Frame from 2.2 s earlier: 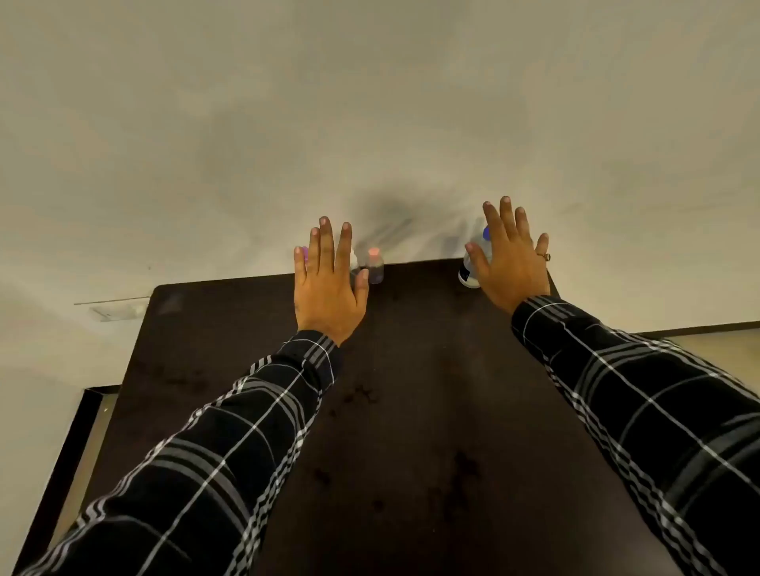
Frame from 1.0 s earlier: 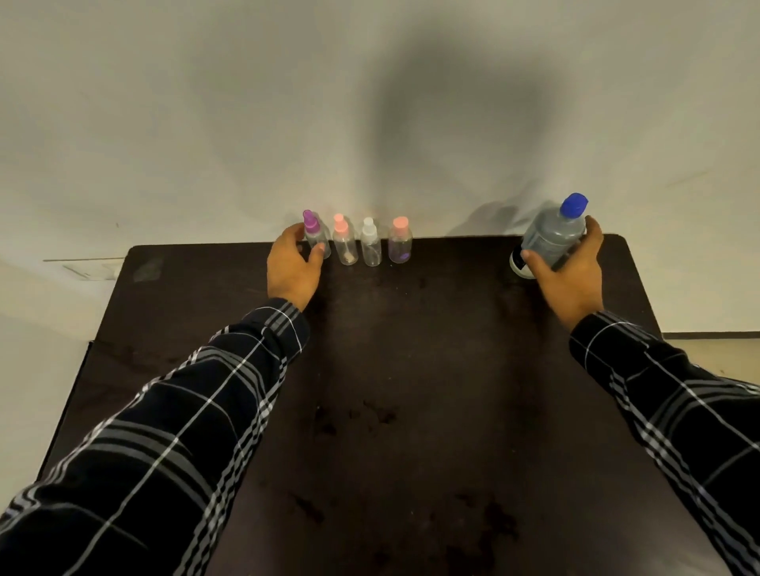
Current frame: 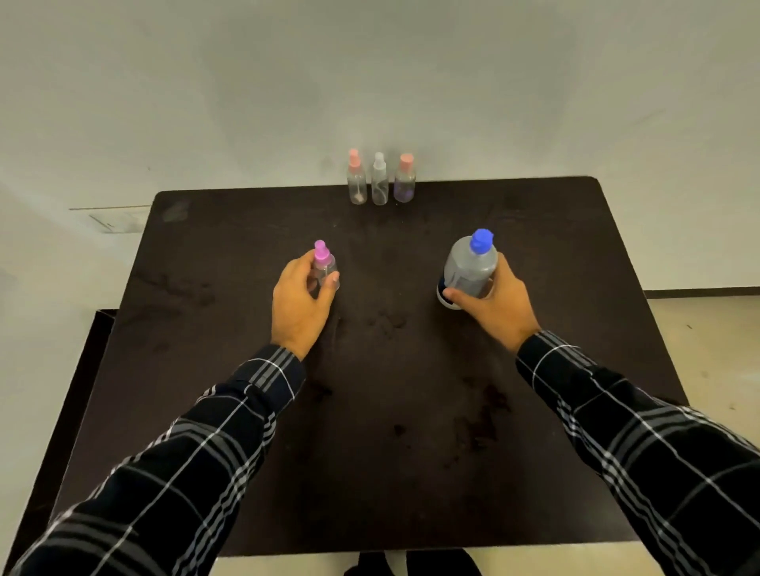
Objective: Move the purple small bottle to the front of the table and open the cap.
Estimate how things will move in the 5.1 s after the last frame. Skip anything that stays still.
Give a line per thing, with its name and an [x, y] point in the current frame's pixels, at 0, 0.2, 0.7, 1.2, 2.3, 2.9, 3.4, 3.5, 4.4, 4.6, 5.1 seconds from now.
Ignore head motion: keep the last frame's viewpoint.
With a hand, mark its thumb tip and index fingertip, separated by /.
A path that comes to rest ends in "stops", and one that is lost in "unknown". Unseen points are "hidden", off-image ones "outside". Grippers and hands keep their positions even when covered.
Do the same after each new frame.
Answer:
small clear spray bottle: [325, 273] [319, 297] [338, 336] [348, 329] [351, 347] [351, 353] [351, 367] [351, 374] [351, 403] stops
purple spray cap with tube: [321, 249] [313, 276] [334, 318] [344, 310] [348, 332] [347, 339] [348, 355] [346, 363] [347, 394] [346, 393] [344, 403]
large clear labelled bottle: [467, 272] [458, 297] [456, 320] [456, 325] [453, 351] [451, 365] [453, 370] [456, 375] [472, 404] [477, 441] [477, 441]
blue bottle cap: [481, 241] [471, 268] [466, 286] [466, 281] [459, 301] [457, 314] [458, 319] [462, 323] [481, 347] [485, 374] [485, 374]
left hand: [333, 276]/[321, 254] [326, 302]/[316, 279] [347, 339]/[338, 320] [356, 331]/[345, 312] [359, 349]/[348, 331] [359, 357]/[346, 337] [360, 371]/[349, 351] [358, 379]/[347, 359] [360, 407]/[346, 383] stops
right hand: [447, 293]/[473, 250] [440, 318]/[466, 271] [437, 340]/[459, 290] [435, 341]/[455, 296] [432, 368]/[451, 323] [428, 384]/[448, 336] [431, 391]/[451, 342] [435, 396]/[453, 348] [449, 425]/[470, 369] [481, 444]/[524, 397] [351, 405]/[364, 379]

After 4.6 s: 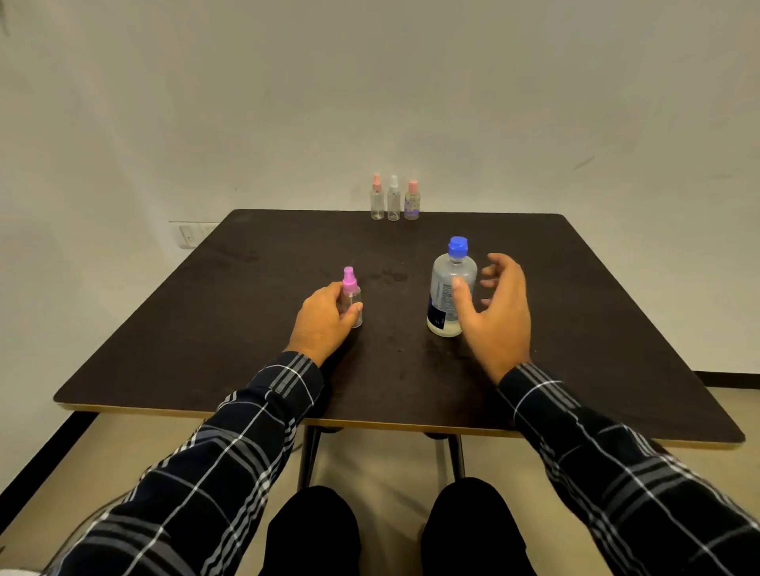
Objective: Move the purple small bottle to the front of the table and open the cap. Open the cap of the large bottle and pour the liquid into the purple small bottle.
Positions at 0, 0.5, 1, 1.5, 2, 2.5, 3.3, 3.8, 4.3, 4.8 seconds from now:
purple spray cap with tube: [349, 277] [347, 277] [348, 276] [347, 275] [347, 275] [347, 275] [382, 241] [380, 326] [366, 337] [366, 337]
left hand: [358, 305]/[350, 291] [356, 306]/[352, 291] [355, 305]/[351, 296] [356, 305]/[352, 291] [355, 305]/[351, 294] [356, 305]/[352, 292] [356, 307]/[352, 292] [358, 307]/[354, 296] [356, 306]/[350, 295] [389, 298]/[370, 261]
right hand: [453, 283]/[488, 257] [352, 283]/[365, 275] [342, 283]/[352, 278] [348, 285]/[353, 277] [343, 283]/[347, 274] [343, 282]/[348, 271] [382, 251]/[384, 235] [383, 329]/[373, 318] [410, 321]/[411, 309] [443, 296]/[482, 274]

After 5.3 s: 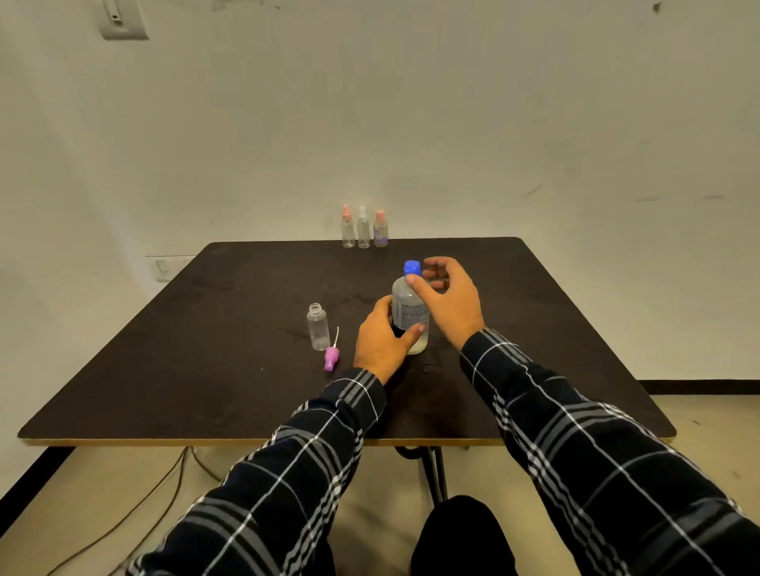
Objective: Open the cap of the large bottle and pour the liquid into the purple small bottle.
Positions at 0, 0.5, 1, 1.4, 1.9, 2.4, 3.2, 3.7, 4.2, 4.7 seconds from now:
large clear labelled bottle: [410, 311] [411, 313] [412, 313] [413, 312] [413, 312] [411, 308] [372, 305] [358, 303] stops
blue bottle cap: [412, 268] [412, 269] [413, 268] [449, 291] [445, 338] stops
left hand: [424, 327]/[401, 298] [422, 327]/[401, 298] [421, 328]/[402, 300] [421, 328]/[400, 300] [422, 326]/[399, 301] [356, 319]/[351, 298] [325, 324]/[312, 312] stops
right hand: [412, 277]/[426, 264] [413, 269]/[421, 251] [405, 271]/[410, 262] [446, 290]/[450, 278] [431, 338]/[451, 313] [387, 324]/[423, 298] [363, 330]/[381, 290] [360, 329]/[369, 286] [359, 334]/[363, 290] [360, 331]/[362, 289]

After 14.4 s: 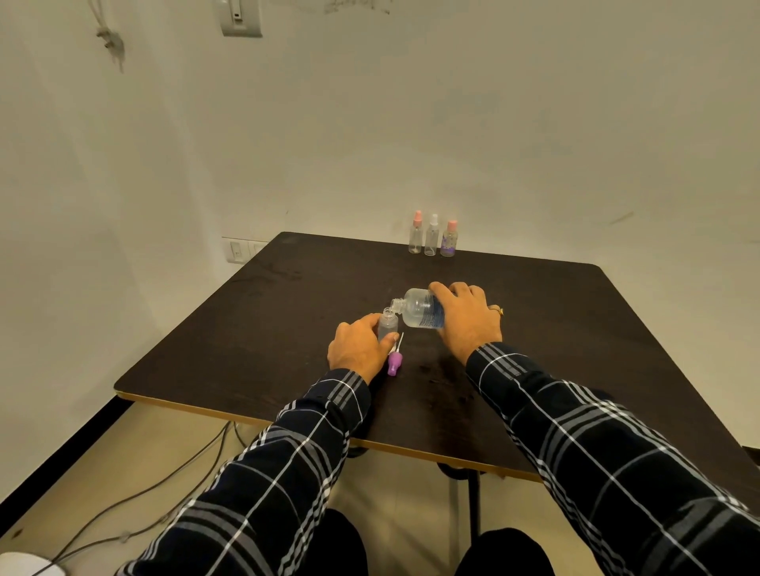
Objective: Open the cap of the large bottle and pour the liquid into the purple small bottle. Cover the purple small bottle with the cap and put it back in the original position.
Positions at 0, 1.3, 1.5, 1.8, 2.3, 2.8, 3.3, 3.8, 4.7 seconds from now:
purple spray cap with tube: [394, 362] [394, 362] [394, 362] [394, 362] [394, 362] [394, 359] [410, 345] [423, 282] [389, 309]
large clear labelled bottle: [429, 309] [430, 310] [431, 314] [446, 305] [456, 315] stops
right hand: [437, 328]/[434, 285] [436, 327]/[434, 286] [432, 338]/[437, 296] [430, 329]/[453, 294] [435, 325]/[476, 293] [382, 364]/[398, 336] [410, 347]/[421, 339] [436, 299]/[436, 270] [395, 313]/[385, 298]

